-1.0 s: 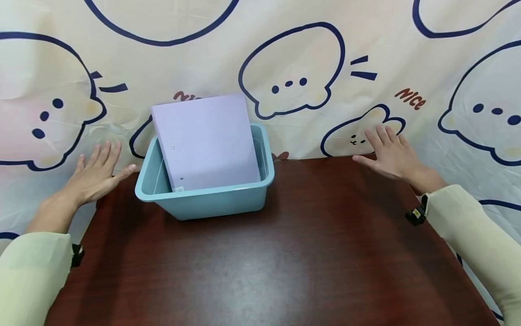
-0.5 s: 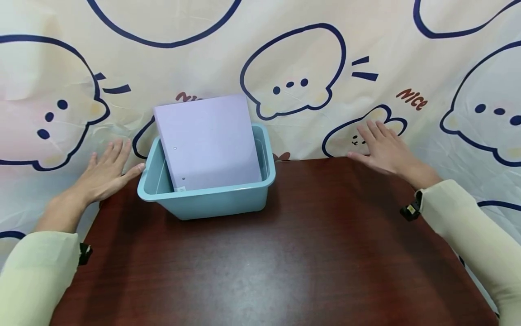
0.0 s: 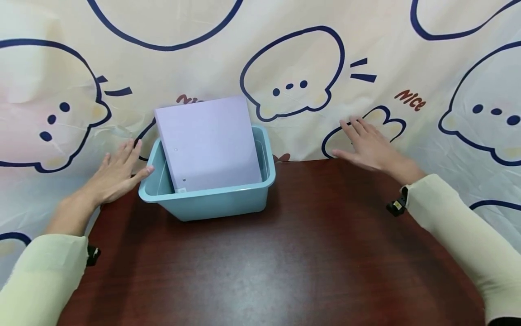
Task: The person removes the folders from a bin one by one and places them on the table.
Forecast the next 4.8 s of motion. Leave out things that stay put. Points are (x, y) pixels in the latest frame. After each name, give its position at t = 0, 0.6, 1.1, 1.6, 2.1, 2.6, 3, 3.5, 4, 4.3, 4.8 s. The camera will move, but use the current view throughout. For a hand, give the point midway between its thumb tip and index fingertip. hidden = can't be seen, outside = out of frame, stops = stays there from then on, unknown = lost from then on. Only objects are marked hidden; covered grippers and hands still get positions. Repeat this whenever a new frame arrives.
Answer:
left hand: (141, 155) (155, 154) (163, 153) stops

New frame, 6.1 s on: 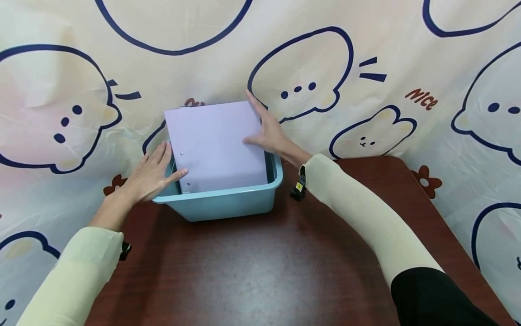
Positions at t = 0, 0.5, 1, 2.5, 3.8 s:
lavender folder: (217, 151) (220, 153) (219, 153) (223, 144) (249, 83)
right hand: (238, 116) (241, 116) (239, 117) (242, 122) (293, 58)

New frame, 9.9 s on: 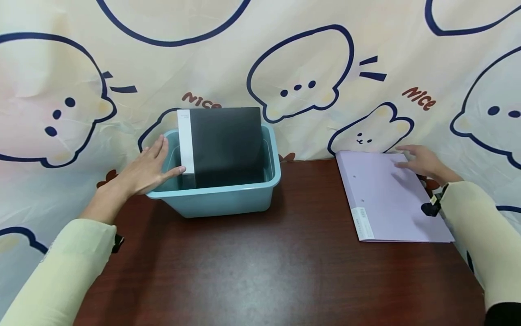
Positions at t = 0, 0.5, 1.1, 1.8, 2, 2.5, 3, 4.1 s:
right hand: (391, 157) (371, 144) (338, 134) (301, 125) (290, 123) (270, 121) (254, 123) (234, 126)

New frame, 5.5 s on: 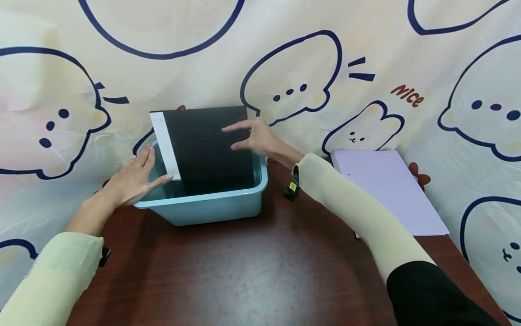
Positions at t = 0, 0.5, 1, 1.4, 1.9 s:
black folder with white spine label: (207, 155) (213, 145) (218, 127) (224, 109) (239, 87)
right hand: (222, 139) (232, 124) (241, 107) (253, 91) (279, 68)

